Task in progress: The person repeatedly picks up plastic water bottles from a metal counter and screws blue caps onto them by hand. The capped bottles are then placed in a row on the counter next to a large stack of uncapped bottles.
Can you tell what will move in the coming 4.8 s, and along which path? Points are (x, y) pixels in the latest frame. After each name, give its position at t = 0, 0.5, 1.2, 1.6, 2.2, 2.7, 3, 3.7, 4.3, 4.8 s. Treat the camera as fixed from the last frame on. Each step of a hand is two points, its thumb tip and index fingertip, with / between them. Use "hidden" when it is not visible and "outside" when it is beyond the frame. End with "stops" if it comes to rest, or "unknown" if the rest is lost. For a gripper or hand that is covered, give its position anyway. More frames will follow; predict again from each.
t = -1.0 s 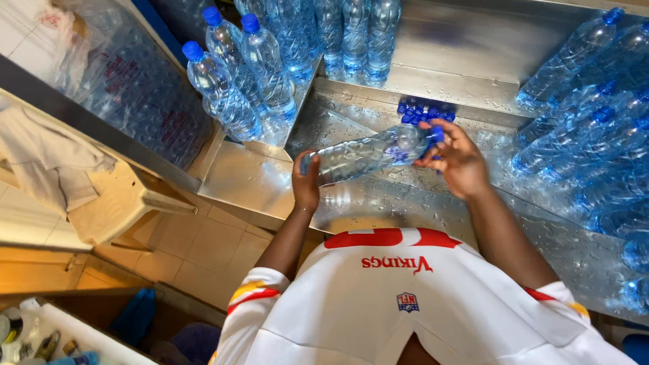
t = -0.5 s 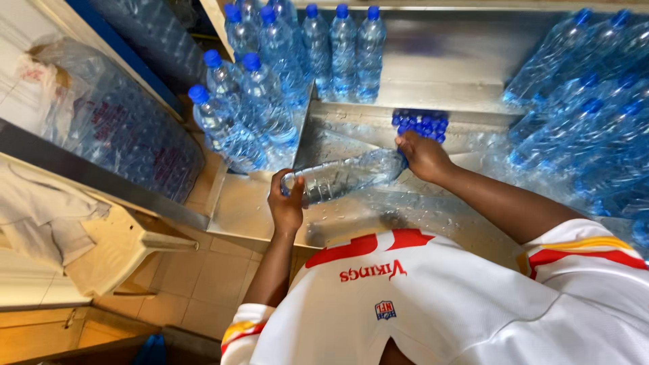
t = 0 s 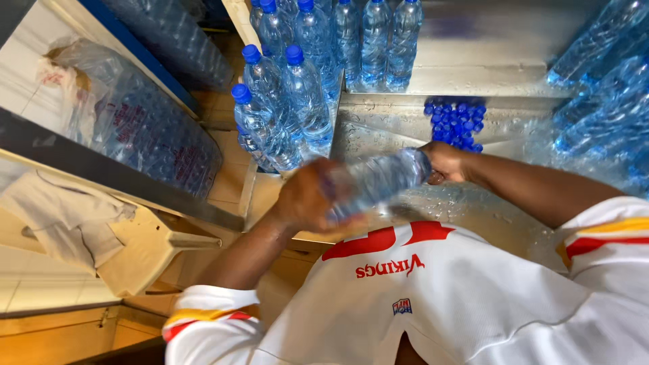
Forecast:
clear plastic water bottle: (377, 180) (314, 150) (306, 134) stops
clear plastic water bottle: hidden hidden hidden hidden outside outside outside (439, 195) (365, 188) (301, 201)
blue bottle cap: (396, 130) (327, 114) (289, 95) stops
blue bottle cap: hidden hidden hidden (481, 140) hidden hidden hidden (520, 171) (421, 167) (320, 183)
left hand: (358, 211)/(346, 187) (332, 172)/(289, 162) (326, 168)/(292, 170) (344, 173)/(318, 177) (484, 180)/(471, 172) (464, 181)/(454, 173) (465, 167)/(484, 178) (349, 196)/(352, 194) (330, 201)/(320, 189) (309, 215)/(295, 202)
right hand: (422, 147)/(412, 161) (313, 127)/(324, 121) (423, 142)/(429, 145) (448, 155)/(452, 149) outside outside outside (458, 161)/(461, 149) (414, 149)/(406, 157) (329, 190)/(338, 184)

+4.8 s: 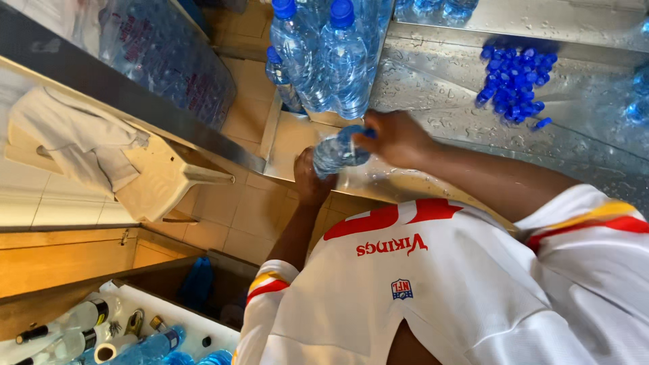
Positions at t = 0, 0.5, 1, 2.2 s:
clear plastic water bottle: (338, 152) (268, 107) (272, 104) (305, 116)
blue bottle cap: (367, 135) (247, 79) (257, 72) (278, 83)
left hand: (333, 165)/(321, 150) (299, 117)/(248, 112) (303, 120)/(261, 110) (497, 150)/(483, 145)
right hand: (361, 141)/(371, 135) (480, 95)/(481, 93) (490, 105)/(491, 97) outside

